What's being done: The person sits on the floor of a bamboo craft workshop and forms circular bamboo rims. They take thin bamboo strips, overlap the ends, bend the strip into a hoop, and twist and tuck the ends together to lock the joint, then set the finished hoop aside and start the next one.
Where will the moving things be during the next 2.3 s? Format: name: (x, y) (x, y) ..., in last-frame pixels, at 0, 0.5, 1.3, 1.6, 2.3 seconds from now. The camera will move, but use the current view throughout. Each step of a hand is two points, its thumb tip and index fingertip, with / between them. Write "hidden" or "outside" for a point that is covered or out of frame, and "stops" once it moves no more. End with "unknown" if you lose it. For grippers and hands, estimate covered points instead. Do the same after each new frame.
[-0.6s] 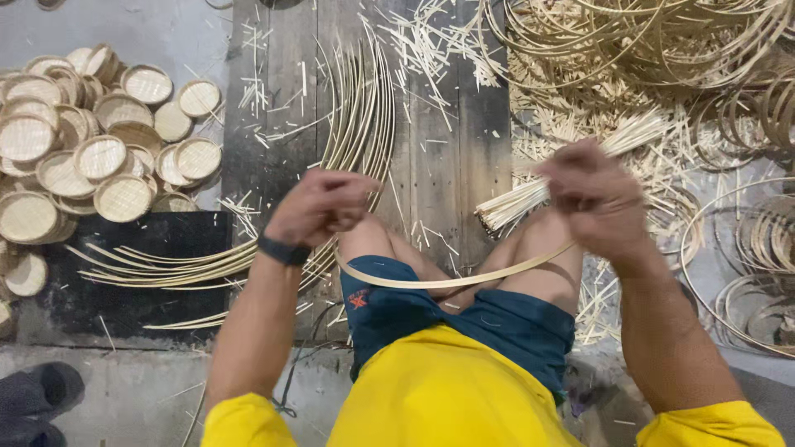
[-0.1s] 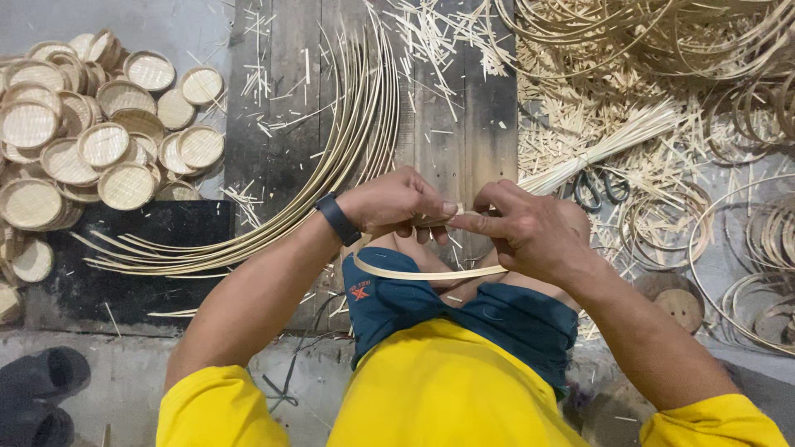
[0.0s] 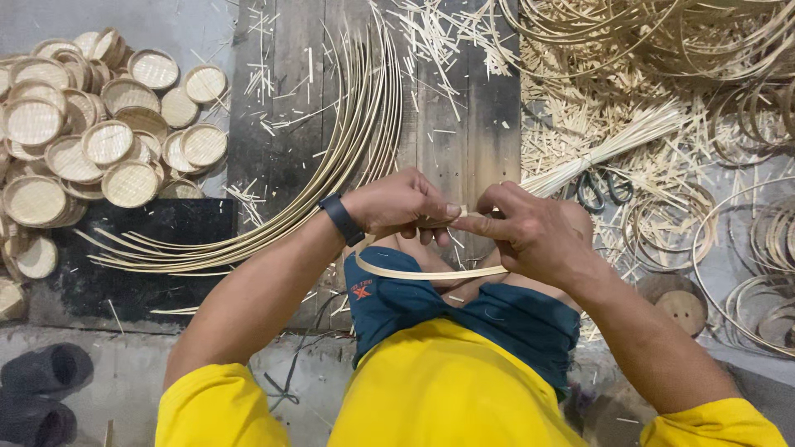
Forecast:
thin flat bamboo strip: (437, 276) (442, 272) (452, 269) (451, 275) (467, 282)
left hand: (456, 211)/(448, 230) (452, 228)/(455, 238) (454, 249)/(455, 246) (463, 245)/(460, 261) (475, 242)/(483, 251)
right hand: (501, 241)/(456, 224) (496, 234)/(496, 219) (502, 251)/(504, 232) (478, 249)/(515, 227) (518, 244)/(551, 233)

